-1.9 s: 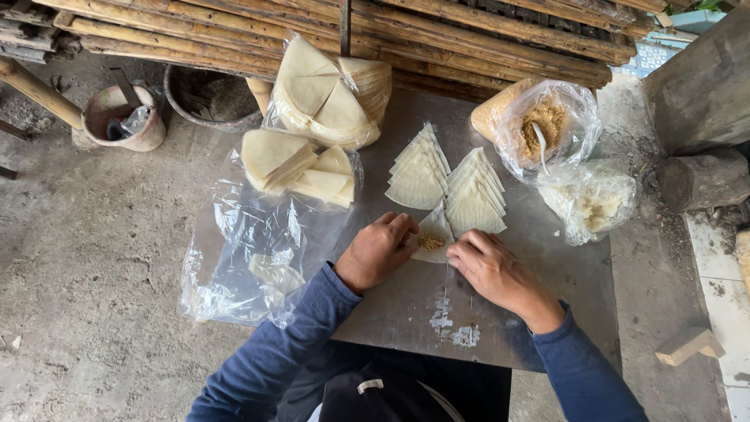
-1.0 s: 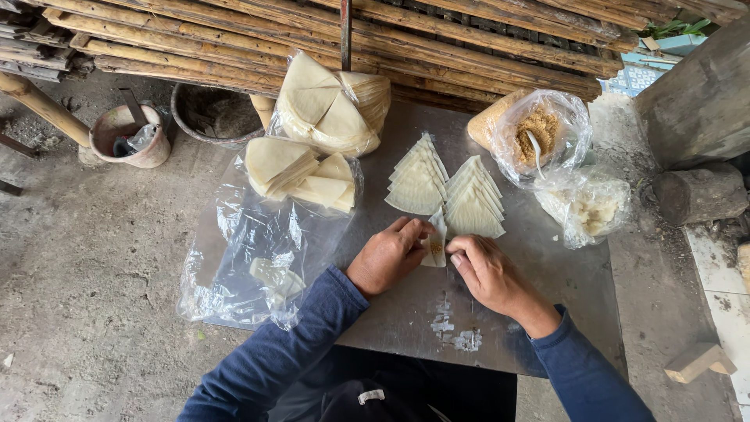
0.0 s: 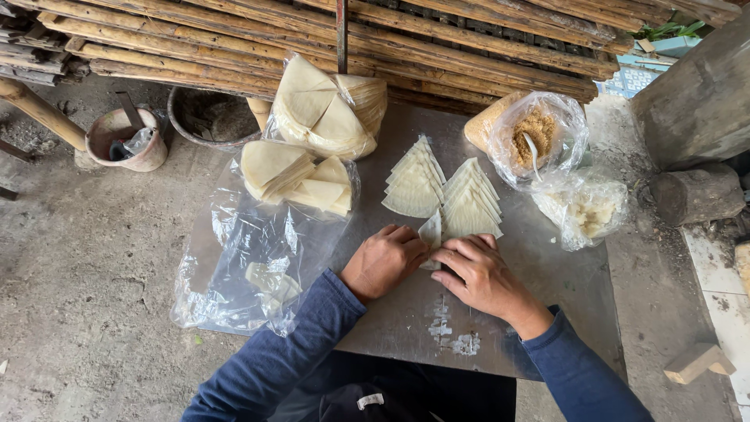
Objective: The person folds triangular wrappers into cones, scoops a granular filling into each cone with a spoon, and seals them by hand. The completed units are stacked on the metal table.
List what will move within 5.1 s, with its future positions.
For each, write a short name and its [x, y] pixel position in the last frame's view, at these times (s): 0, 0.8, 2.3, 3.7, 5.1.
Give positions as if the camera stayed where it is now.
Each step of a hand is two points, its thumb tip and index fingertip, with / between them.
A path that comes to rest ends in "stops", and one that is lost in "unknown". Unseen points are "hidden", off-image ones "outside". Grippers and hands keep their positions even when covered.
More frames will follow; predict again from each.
triangular pastry wrapper: [430, 239] [431, 237] [432, 236] [430, 235] [422, 253]
left hand: [423, 260]/[422, 251] [424, 279]/[423, 250] [421, 256]/[418, 245] [421, 232]/[418, 229] [413, 250]/[415, 242]
right hand: [437, 275]/[436, 257] [438, 262]/[437, 253] [432, 255]/[434, 251] [435, 241]/[436, 236] [422, 279]/[429, 244]

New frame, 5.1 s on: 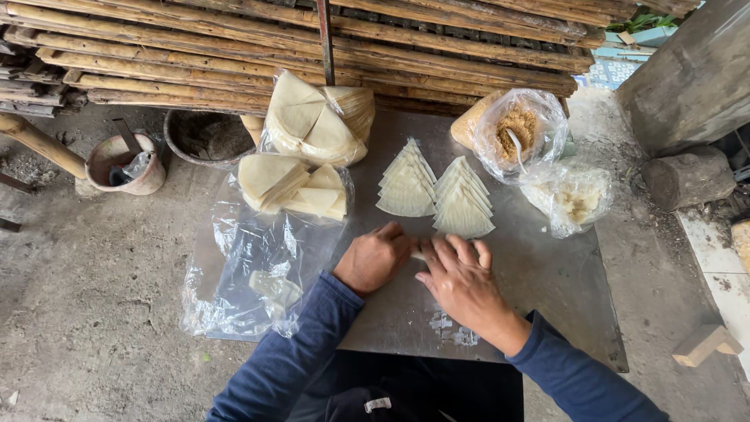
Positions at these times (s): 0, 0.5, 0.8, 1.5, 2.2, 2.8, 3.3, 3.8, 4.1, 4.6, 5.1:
triangular pastry wrapper: [418, 253] [429, 241] [426, 255] hidden hidden hidden hidden hidden hidden hidden hidden
triangular pastry wrapper: [462, 217] [462, 217] [462, 217] [462, 217] [460, 217] [485, 195] [429, 226] [428, 247] stops
white plastic spoon: [516, 144] [516, 144] [516, 144] [516, 144] [516, 144] [516, 144] [516, 144] [516, 144] [522, 149] [527, 151] [539, 142]
left hand: [410, 251]/[411, 242] [417, 243]/[414, 233] [406, 227]/[406, 216] [398, 216]/[394, 213] [408, 235]/[405, 230] [432, 262]/[428, 235] [399, 218]/[400, 220] [406, 251]/[400, 235] stops
right hand: [420, 278]/[424, 243] [433, 253]/[434, 234] [436, 262]/[443, 255] [395, 396]/[389, 364] [462, 238]/[463, 236] [501, 191]/[498, 193] [428, 237]/[436, 239] [458, 228]/[456, 222] [521, 175]/[533, 152] [543, 163]/[541, 158] [563, 159]/[558, 152]

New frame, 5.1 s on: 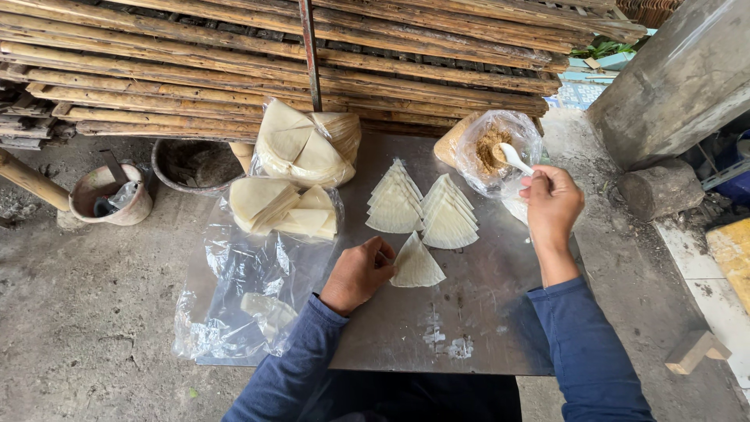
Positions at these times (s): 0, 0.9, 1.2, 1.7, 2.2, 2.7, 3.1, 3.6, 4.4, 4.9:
white plastic spoon: [514, 158] [430, 267] [427, 269] [434, 257] [503, 165] stops
left hand: [394, 269]/[388, 257] [390, 268]/[385, 256] [389, 267]/[385, 255] [388, 264]/[386, 255] [392, 259]/[389, 251] [396, 273]/[391, 254] [399, 262]/[396, 251] [406, 272]/[405, 257] [407, 273]/[405, 266] [409, 283]/[407, 269]
right hand: [538, 173]/[533, 167] [468, 278]/[464, 269] [464, 285]/[456, 276] [468, 275]/[467, 267] [498, 193]/[495, 173] [442, 282]/[439, 277] [438, 272]/[435, 268] [427, 273]/[425, 265] [424, 274]/[422, 263] [423, 287]/[418, 273]

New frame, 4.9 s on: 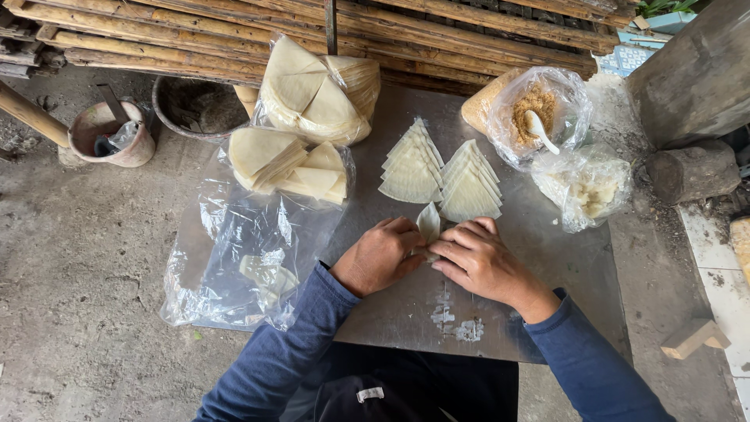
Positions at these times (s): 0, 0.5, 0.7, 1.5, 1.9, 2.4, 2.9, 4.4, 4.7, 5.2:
triangular pastry wrapper: [429, 231] [428, 229] [428, 229] [430, 232] [428, 225] [429, 226] [428, 223] [430, 218] [425, 243] [418, 221]
left hand: [421, 260]/[420, 245] [423, 251]/[421, 242] [418, 263]/[423, 243] [423, 236]/[418, 225] [424, 247]/[419, 232] [425, 238]/[418, 227] [422, 230]/[415, 222] [426, 224]/[418, 215] [418, 252]/[414, 247] [406, 216]/[401, 206]
right hand: [436, 265]/[433, 251] [434, 260]/[434, 245] [436, 253]/[432, 241] [436, 244]/[433, 238] [430, 248]/[432, 240] [428, 247]/[433, 240] [429, 242]/[433, 234] [434, 232]/[435, 224] [431, 262]/[432, 249] [408, 239]/[425, 191]

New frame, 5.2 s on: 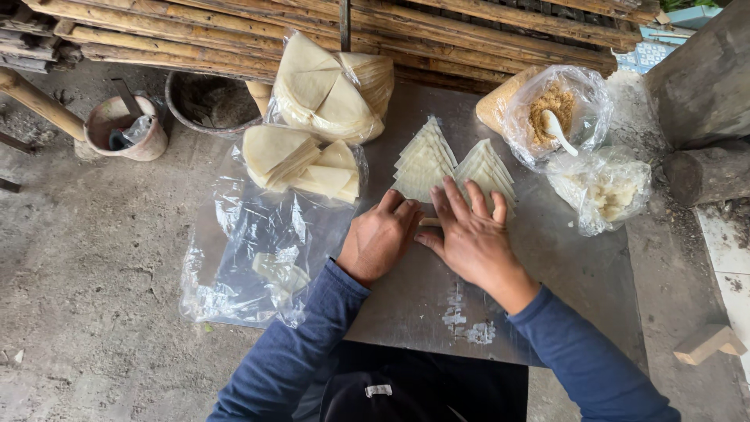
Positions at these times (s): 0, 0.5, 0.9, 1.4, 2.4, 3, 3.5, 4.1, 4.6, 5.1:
triangular pastry wrapper: [430, 222] [436, 223] [440, 221] [461, 373] hidden hidden hidden hidden hidden hidden
triangular pastry wrapper: [486, 188] [486, 188] [486, 188] [486, 188] [486, 188] [485, 202] [497, 192] [486, 206] [441, 229] [447, 241]
left hand: [419, 217]/[413, 206] [424, 226]/[421, 214] [427, 228]/[425, 212] [430, 213]/[426, 198] [431, 215]/[420, 211] [439, 229]/[428, 223] [443, 239]/[430, 228] [420, 214]/[417, 216] [427, 237]/[417, 221] [424, 244]/[418, 225]
right hand: [420, 239]/[438, 191] [441, 238]/[444, 218] [442, 228]/[445, 216] [475, 370]/[470, 362] [472, 285]/[468, 266] [483, 231]/[481, 227] [513, 189]/[514, 189] [483, 210]/[485, 208] [439, 263]/[438, 254] [557, 164]/[576, 143]

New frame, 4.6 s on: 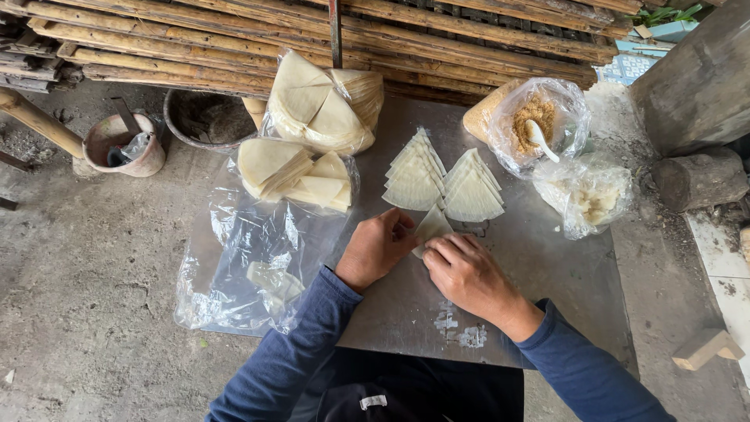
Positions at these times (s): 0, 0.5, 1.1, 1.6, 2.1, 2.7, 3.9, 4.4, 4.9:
white plastic spoon: [538, 138] [539, 140] [539, 142] [543, 142] [539, 154] [454, 242] [457, 238] [459, 246] [473, 259]
right hand: [431, 265]/[430, 255] [541, 168]/[558, 148] [559, 153]/[556, 150] [568, 153]/[562, 151] [571, 175]/[564, 169] [493, 253]/[485, 244] [493, 258]/[490, 246] [503, 259]/[497, 250] [500, 288]/[496, 280]

